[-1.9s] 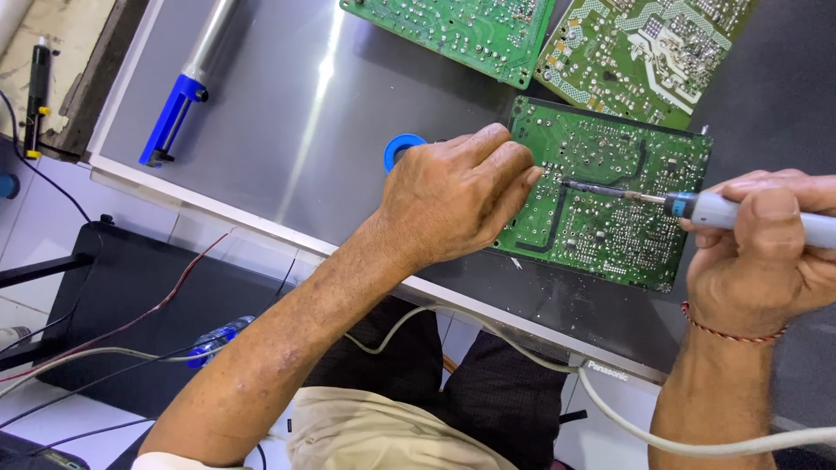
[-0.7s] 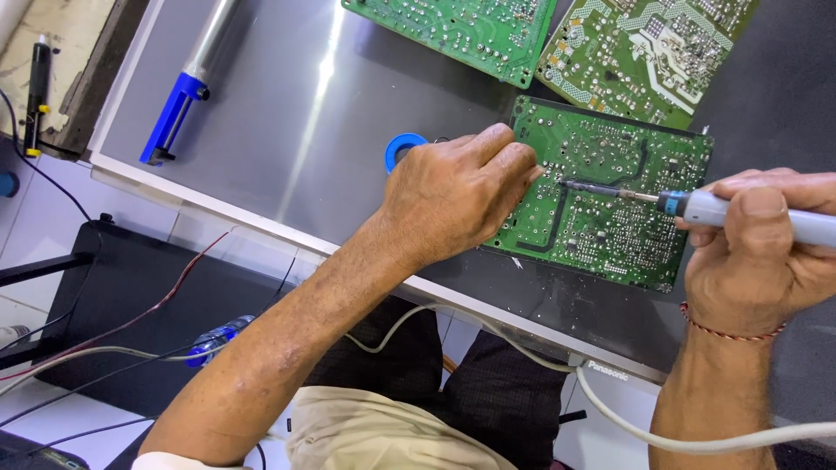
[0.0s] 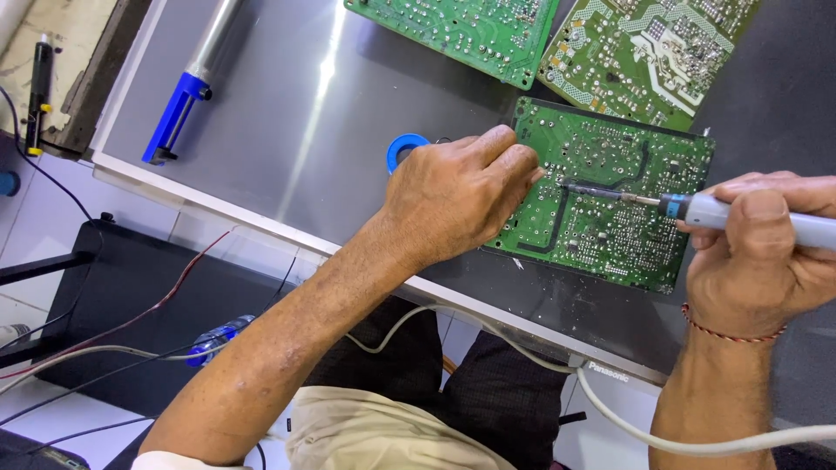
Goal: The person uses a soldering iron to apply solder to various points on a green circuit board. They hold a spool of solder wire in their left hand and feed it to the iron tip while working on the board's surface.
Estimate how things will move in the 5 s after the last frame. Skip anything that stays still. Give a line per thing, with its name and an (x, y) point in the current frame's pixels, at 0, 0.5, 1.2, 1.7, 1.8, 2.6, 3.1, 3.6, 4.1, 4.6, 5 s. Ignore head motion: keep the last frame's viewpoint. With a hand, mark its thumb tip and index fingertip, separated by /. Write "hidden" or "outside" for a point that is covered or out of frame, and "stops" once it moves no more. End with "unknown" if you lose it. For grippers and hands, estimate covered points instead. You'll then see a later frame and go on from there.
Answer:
right hand: (755, 189)/(744, 209) (753, 188)/(747, 202) (783, 193)/(759, 208) (771, 190)/(751, 209) (770, 188)/(750, 207) (755, 186)/(745, 205) (765, 189)/(749, 207) (758, 187)/(743, 208) (782, 190)/(762, 210) (753, 190)/(745, 208) (744, 193)/(734, 203)

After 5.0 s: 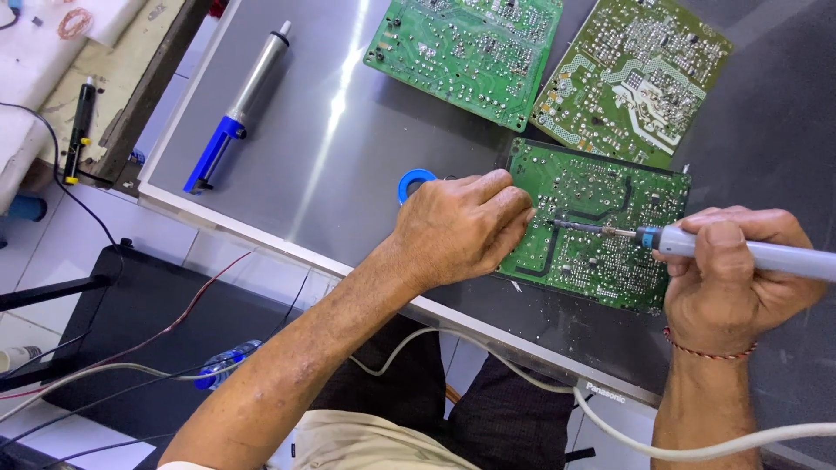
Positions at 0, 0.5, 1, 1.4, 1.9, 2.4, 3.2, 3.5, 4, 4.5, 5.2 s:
soldering iron with grey-blue handle: (671, 240) (670, 239) (669, 237) (668, 237) (670, 240) (670, 241) (691, 238) (698, 227) (687, 225) stops
thin solder wire: (536, 211) (535, 210) (536, 211) (537, 215) (538, 217) (536, 214) (536, 210) (539, 196) (553, 180) stops
left hand: (528, 213)/(519, 207) (529, 212)/(520, 207) (530, 213)/(518, 205) (529, 214)/(522, 212) (531, 217)/(522, 214) (529, 216)/(522, 209) (528, 211)/(521, 206) (532, 194)/(529, 187) (547, 181)/(538, 171) (549, 184)/(542, 177) (553, 186)/(544, 180)
right hand: (714, 224)/(708, 232) (715, 224)/(709, 231) (712, 220)/(708, 231) (709, 219)/(705, 230) (713, 222)/(711, 233) (706, 228)/(714, 238) (732, 225)/(728, 239) (742, 213)/(734, 221) (727, 211)/(718, 220) (723, 206)/(713, 217) (724, 206)/(711, 213)

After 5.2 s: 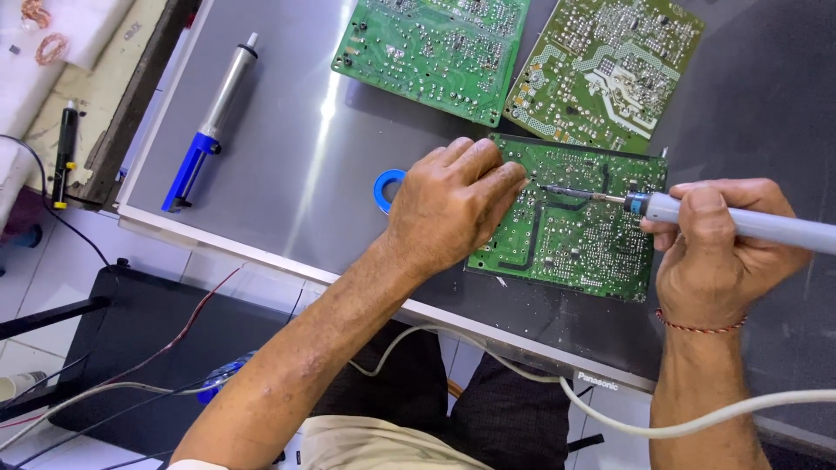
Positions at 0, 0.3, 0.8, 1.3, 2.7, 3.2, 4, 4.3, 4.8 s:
right hand: (697, 188)/(686, 196) (698, 191)/(689, 201) (707, 194)/(708, 205) (699, 190)/(689, 203) (698, 194)/(686, 205) (699, 195)/(688, 206) (698, 199)/(694, 208) (698, 198)/(691, 211) (698, 202)/(699, 213)

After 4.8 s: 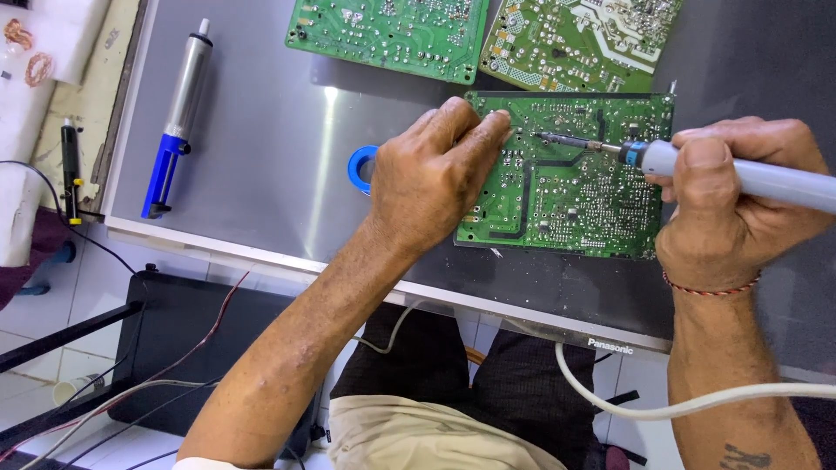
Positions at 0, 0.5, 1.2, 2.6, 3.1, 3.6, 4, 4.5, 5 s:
soldering iron with grey-blue handle: (658, 158) (657, 158) (658, 159) (658, 159) (724, 134) outside (745, 106) (699, 122) (686, 126)
thin solder wire: (512, 128) (514, 129) (514, 129) (504, 126) (472, 111) (476, 115) (489, 121) (503, 119) (507, 124)
left hand: (505, 129)/(500, 121) (504, 130)/(502, 120) (502, 129)/(498, 124) (500, 130)/(493, 118) (459, 125)/(468, 121) (467, 126)/(469, 122) (479, 127)/(478, 125) (497, 123)/(489, 113) (501, 125)/(492, 114)
right hand: (705, 139)/(709, 152) (706, 136)/(708, 149) (708, 135)/(700, 149) (703, 141)/(705, 150) (774, 118)/(744, 125) outside (780, 79)/(782, 106) (740, 84)/(763, 109) (721, 91)/(744, 116)

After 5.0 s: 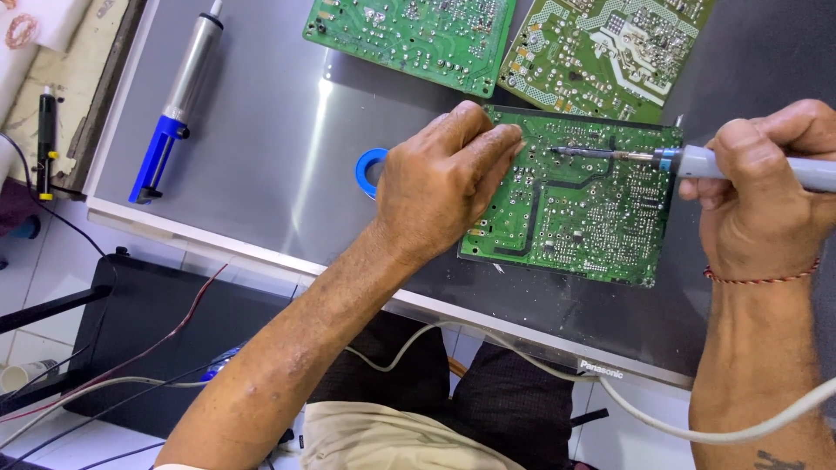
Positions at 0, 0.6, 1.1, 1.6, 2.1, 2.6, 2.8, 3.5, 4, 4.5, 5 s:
soldering iron with grey-blue handle: (694, 162) (697, 160) (695, 162) (695, 161) (696, 163) (697, 163) (714, 160) (714, 161) (705, 164) stops
left hand: (519, 143)/(511, 131) (519, 144)/(512, 134) (519, 146)/(513, 135) (518, 144)/(512, 138) (520, 146)/(512, 139) (518, 145)/(511, 136) (516, 143)/(511, 128) (535, 146)/(532, 143) stops
right hand: (731, 132)/(751, 157) (735, 130)/(754, 157) (733, 131)/(751, 156) (737, 131)/(760, 154) (739, 130)/(762, 152) (740, 134)/(766, 149) (753, 127)/(768, 150) (755, 134)/(781, 149) (749, 136)/(774, 152) stops

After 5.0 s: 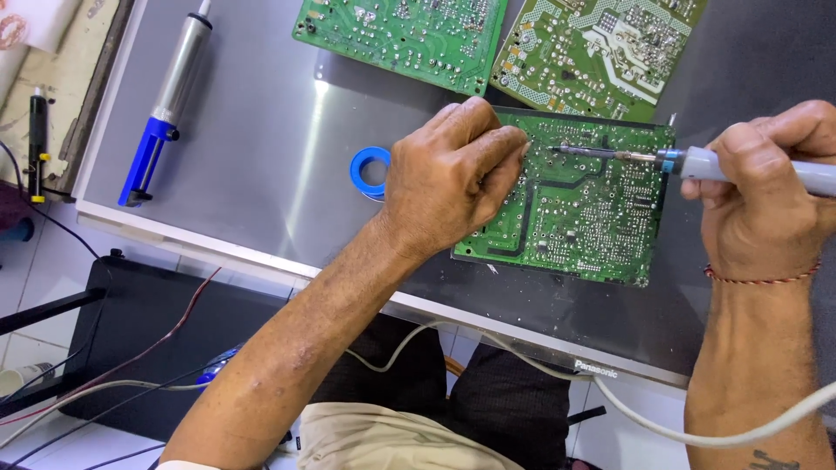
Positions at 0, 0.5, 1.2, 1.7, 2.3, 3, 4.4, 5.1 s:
right hand: (737, 136)/(765, 155) (729, 136)/(756, 158) (731, 136)/(759, 158) (732, 137)/(759, 160) (734, 134)/(751, 164) (736, 134)/(755, 164) (729, 133)/(744, 157) (732, 132)/(752, 159)

